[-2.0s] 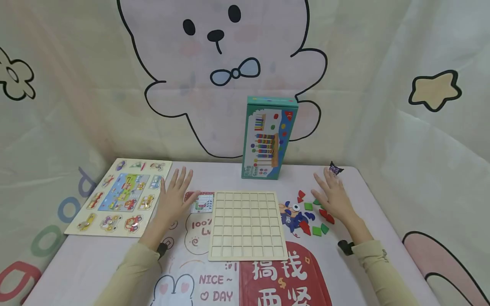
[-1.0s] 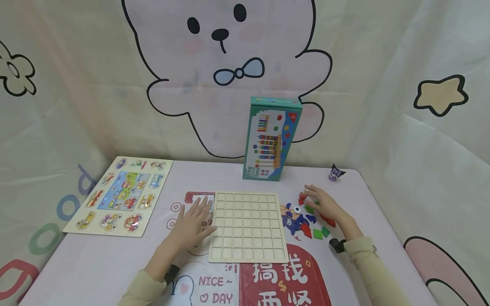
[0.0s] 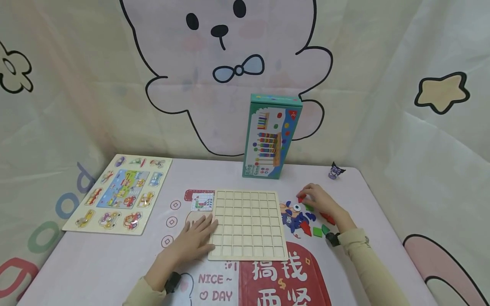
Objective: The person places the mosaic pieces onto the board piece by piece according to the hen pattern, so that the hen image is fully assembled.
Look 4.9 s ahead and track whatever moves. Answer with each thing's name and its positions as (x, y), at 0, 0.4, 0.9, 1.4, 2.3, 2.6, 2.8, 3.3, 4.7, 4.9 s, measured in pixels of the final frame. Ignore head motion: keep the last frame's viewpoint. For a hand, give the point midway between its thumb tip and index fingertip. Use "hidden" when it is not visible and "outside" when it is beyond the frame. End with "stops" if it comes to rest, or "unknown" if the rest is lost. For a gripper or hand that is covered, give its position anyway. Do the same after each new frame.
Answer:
red triangle mosaic piece: (300, 201) (299, 200) (299, 200) (301, 197) (285, 194) (277, 195) (269, 195) (253, 199) (223, 206) (221, 208)
right hand: (303, 201) (303, 201) (302, 200) (304, 197) (289, 196) (281, 197) (273, 197) (257, 201) (227, 207) (224, 209)

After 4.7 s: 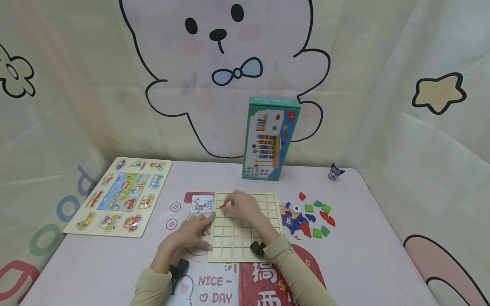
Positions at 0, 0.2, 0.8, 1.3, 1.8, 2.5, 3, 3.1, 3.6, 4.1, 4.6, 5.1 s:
right hand: (226, 208) (224, 211) (224, 213) (226, 213) (239, 209) (269, 199) (289, 198) (291, 198) (301, 199) (303, 199) stops

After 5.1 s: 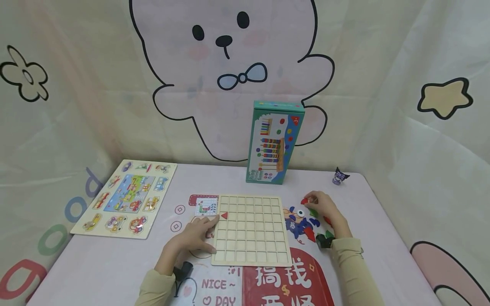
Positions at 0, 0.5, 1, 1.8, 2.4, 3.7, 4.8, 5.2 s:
red quarter-circle mosaic piece: (305, 201) (300, 199) (289, 197) (261, 198) (245, 201) (234, 207) stops
right hand: (309, 202) (305, 201) (294, 199) (265, 200) (248, 203) (237, 208) (244, 208) (255, 206)

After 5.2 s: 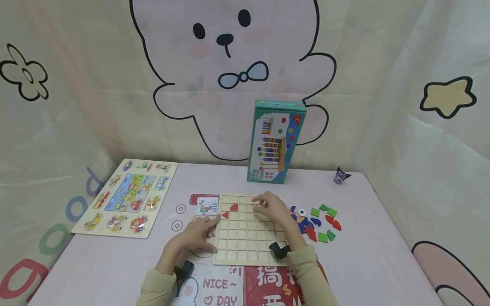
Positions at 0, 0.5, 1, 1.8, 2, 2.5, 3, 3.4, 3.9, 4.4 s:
white eye mosaic piece: (302, 212) hidden hidden (302, 212) (302, 211) (301, 210) (290, 207) (280, 206) (267, 210) (254, 216)
right hand: (256, 206) (276, 204) (293, 204) (305, 212) (304, 213) (303, 212) (292, 209) (281, 208) (267, 212) (255, 218)

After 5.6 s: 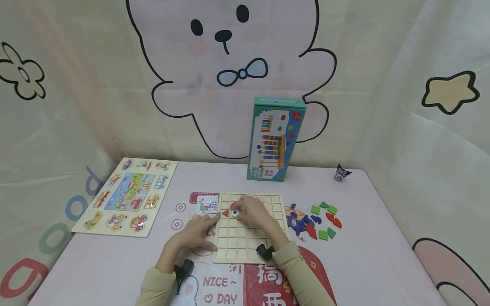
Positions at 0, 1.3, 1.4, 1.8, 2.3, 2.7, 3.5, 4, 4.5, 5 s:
right hand: (237, 214) (237, 213) (240, 213) (249, 212) (267, 212) (283, 211) (312, 209) (320, 211) stops

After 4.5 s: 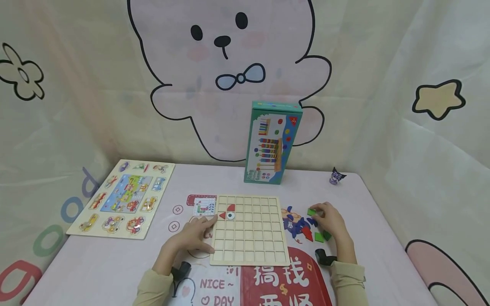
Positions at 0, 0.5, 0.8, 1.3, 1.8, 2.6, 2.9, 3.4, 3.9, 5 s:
green square mosaic piece: (312, 212) (312, 212) (311, 212) (312, 210) (298, 206) (260, 219) (249, 225) (236, 227) (230, 224) (230, 224)
right hand: (316, 214) (316, 213) (316, 213) (316, 211) (303, 208) (262, 221) (250, 226) (238, 229) (233, 225) (242, 219)

